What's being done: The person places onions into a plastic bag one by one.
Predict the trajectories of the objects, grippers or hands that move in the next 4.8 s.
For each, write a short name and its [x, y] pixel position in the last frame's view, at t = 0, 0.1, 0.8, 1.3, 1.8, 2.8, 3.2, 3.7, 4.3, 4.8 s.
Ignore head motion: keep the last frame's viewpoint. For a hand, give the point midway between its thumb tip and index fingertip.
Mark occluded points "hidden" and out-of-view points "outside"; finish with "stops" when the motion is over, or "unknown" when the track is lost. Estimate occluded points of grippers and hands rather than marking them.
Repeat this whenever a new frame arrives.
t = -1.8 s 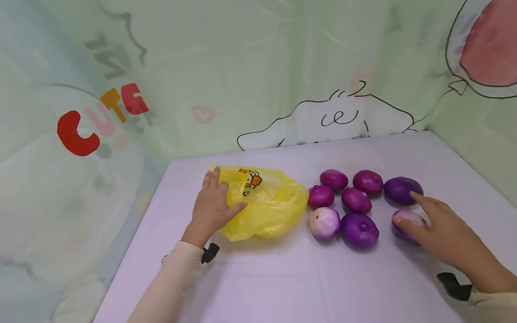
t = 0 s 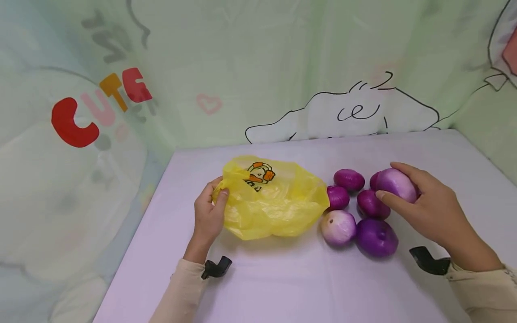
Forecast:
yellow plastic bag: [273, 200] [273, 200] [274, 200] [274, 199] [268, 203] [265, 204] stops
light purple oval onion: [396, 185] [387, 180] [334, 168] [304, 167] [286, 171] [272, 185] [272, 191] [272, 200] [272, 202] [273, 191]
left hand: [240, 186] [240, 185] [241, 188] [242, 188] [243, 188] [244, 193] [244, 195] stops
right hand: [396, 179] [388, 173] [336, 163] [305, 163] [289, 168] [277, 184] [277, 192] [278, 199] [277, 200] [280, 193]

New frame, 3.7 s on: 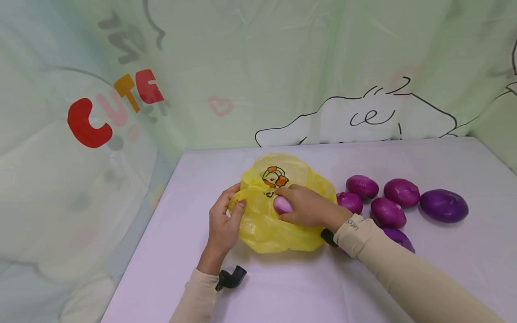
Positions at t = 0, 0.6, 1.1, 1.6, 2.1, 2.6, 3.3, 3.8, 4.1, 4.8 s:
yellow plastic bag: [271, 211] [271, 211] [275, 212] [281, 214] [287, 215] stops
light purple oval onion: [283, 205] [283, 207] [284, 196] [290, 196] stops
deep purple round onion: [401, 239] [401, 239] [401, 239] [401, 239] [401, 239] [401, 239] [402, 250] [402, 251] [401, 253] [403, 248]
right hand: [289, 204] [288, 205] [291, 198] [304, 193] [330, 195] [366, 210] [389, 236] [392, 246] [392, 248] [396, 243]

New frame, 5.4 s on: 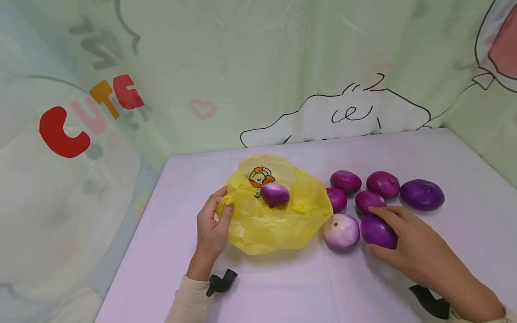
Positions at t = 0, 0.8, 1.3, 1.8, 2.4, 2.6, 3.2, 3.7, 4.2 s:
yellow plastic bag: [275, 214] [275, 213] [275, 214] [274, 214] [274, 214] [274, 214] [270, 215] [266, 214] [263, 215]
deep purple round onion: [378, 231] [362, 205] [344, 191] [324, 183] [308, 181] [299, 181] [284, 185] [276, 191] [273, 197]
right hand: [380, 229] [364, 202] [345, 189] [327, 180] [311, 178] [303, 178] [289, 183] [283, 188] [279, 195]

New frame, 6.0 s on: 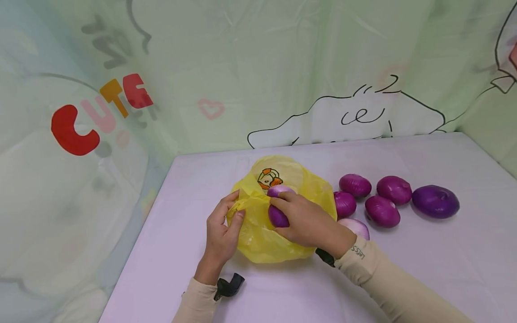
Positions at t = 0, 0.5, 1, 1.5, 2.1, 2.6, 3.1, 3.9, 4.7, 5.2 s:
deep purple round onion: [279, 215] [284, 212] [295, 217] stops
whitish pink onion: [356, 228] [356, 228] [356, 228] [356, 228] [356, 228] [346, 237] [346, 240] [349, 235] [354, 226] [351, 217]
right hand: [283, 215] [287, 212] [300, 206] [328, 206] [349, 218] [349, 232] [349, 240] [353, 234] [358, 224] [353, 215]

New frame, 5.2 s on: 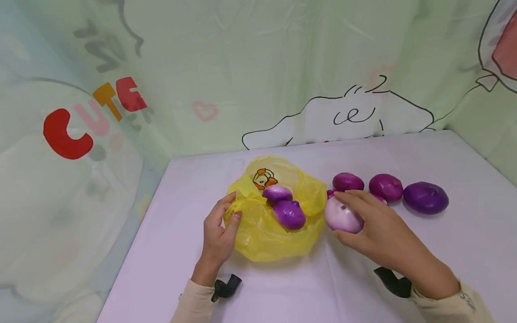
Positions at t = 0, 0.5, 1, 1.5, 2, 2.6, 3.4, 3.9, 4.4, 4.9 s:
yellow plastic bag: [267, 219] [266, 219] [267, 219] [267, 218] [267, 219] [266, 219] [264, 224] [261, 225] [256, 228] [256, 228]
whitish pink onion: [343, 214] [333, 208] [320, 203] [305, 200] [295, 200] [283, 200] [276, 205] [272, 210] [269, 216] [273, 219]
right hand: [346, 213] [337, 207] [324, 200] [310, 198] [300, 199] [289, 200] [280, 202] [276, 205] [274, 207] [279, 205]

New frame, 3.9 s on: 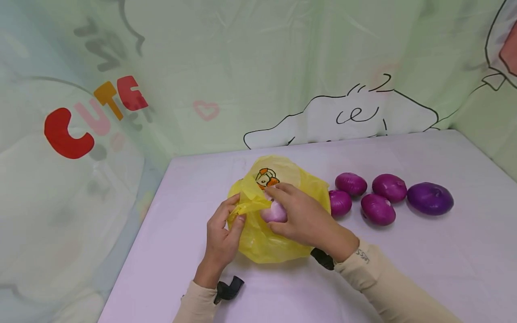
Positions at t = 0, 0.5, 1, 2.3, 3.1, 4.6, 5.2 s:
yellow plastic bag: [263, 226] [257, 228] [258, 228] [262, 237] stops
magenta onion: [378, 210] [378, 210] [378, 210] [378, 210] [373, 208] [368, 202] [354, 198]
right hand: [278, 206] [276, 208] [281, 205] [360, 192] [375, 205] [370, 199] [357, 193]

